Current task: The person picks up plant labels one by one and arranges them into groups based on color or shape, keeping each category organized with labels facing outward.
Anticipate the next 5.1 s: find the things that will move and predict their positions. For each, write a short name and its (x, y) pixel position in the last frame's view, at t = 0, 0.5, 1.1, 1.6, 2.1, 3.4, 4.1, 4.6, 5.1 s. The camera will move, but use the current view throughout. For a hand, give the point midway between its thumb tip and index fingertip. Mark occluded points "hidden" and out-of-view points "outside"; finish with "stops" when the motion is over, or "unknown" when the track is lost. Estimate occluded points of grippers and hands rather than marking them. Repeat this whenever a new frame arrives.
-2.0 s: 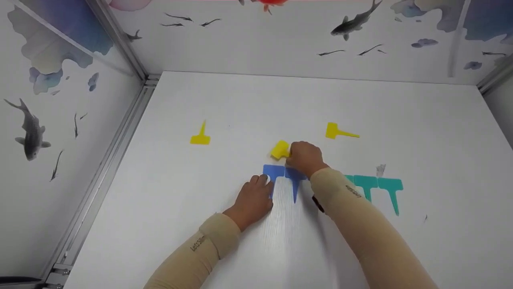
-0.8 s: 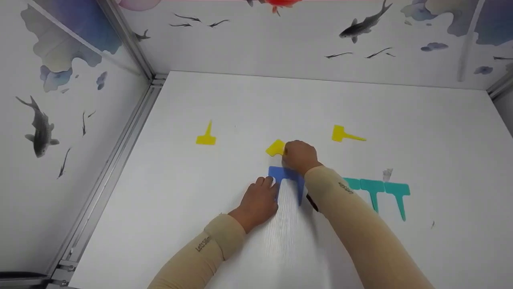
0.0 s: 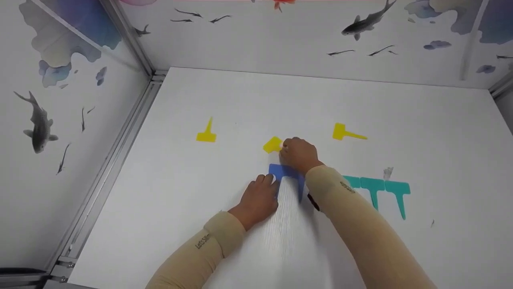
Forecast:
yellow T-shaped plant label: (276, 146) (275, 147) (275, 147) (275, 147) (275, 147) (278, 148) (268, 145) (263, 145) (264, 144)
left hand: (280, 189) (280, 189) (279, 186) (275, 173) (272, 161) (285, 150) (274, 146) (267, 143) (265, 142)
right hand: (287, 150) (297, 155) (298, 171) (289, 183) (283, 193) (280, 197) stops

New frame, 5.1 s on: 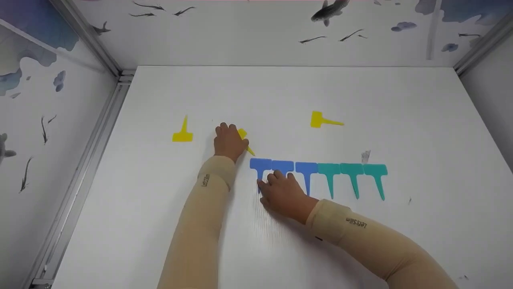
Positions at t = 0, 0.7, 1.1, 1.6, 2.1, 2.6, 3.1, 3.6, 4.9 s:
yellow T-shaped plant label: (243, 139) (242, 142) (241, 143) (237, 145) (235, 149) (235, 155) (237, 159) (239, 163) (239, 164)
left hand: (244, 136) (246, 138) (246, 137) (242, 139) (242, 143) (243, 150) (245, 154) (248, 158) (247, 160)

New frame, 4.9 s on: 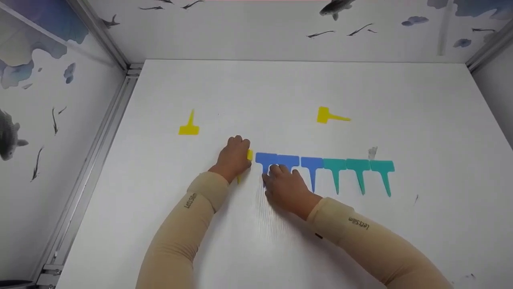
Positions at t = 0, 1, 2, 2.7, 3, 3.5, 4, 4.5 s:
left hand: (253, 154) (252, 156) (253, 159) (254, 158) (253, 158) (253, 157) (244, 159) (243, 173)

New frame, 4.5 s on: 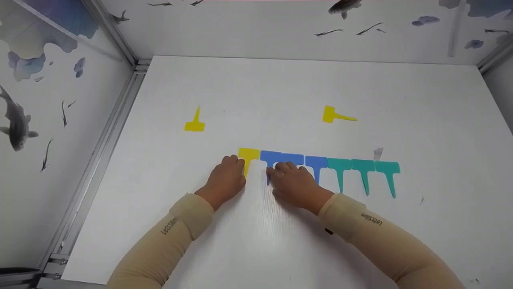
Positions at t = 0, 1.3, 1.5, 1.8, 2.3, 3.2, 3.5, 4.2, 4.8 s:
right hand: (274, 180) (295, 167) (302, 163) (310, 159) (322, 148) (341, 125) (341, 123) (340, 120) (342, 124)

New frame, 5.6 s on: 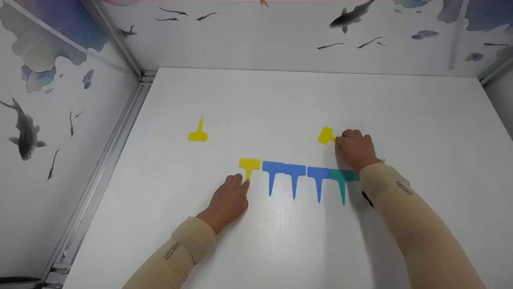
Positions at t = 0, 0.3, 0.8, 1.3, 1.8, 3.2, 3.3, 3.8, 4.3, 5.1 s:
yellow T-shaped plant label: (329, 137) (328, 142) (327, 145) (327, 145) (326, 146) (327, 147) (326, 147) (321, 147) (304, 147) (276, 150)
right hand: (340, 145) (338, 150) (337, 153) (335, 152) (335, 152) (336, 154) (335, 155) (330, 156) (313, 155) (286, 158)

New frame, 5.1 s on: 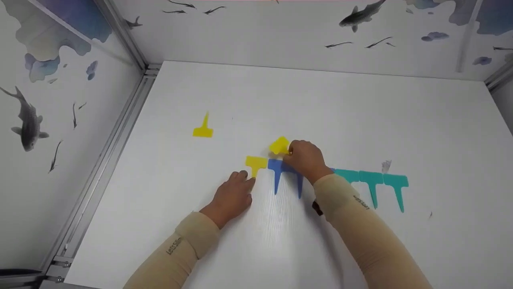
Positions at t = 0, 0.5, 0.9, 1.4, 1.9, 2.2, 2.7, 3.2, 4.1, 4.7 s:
yellow T-shaped plant label: (282, 148) (274, 145) (269, 143) (263, 141) (257, 141) (256, 140) stops
left hand: (258, 186) (257, 186) (256, 186) (256, 186) (255, 187) (255, 186) (255, 186) (255, 186) (254, 183) (249, 174)
right hand: (291, 156) (283, 153) (278, 151) (272, 148) (268, 149) (266, 149) (263, 149) (266, 149) (269, 165) (262, 183)

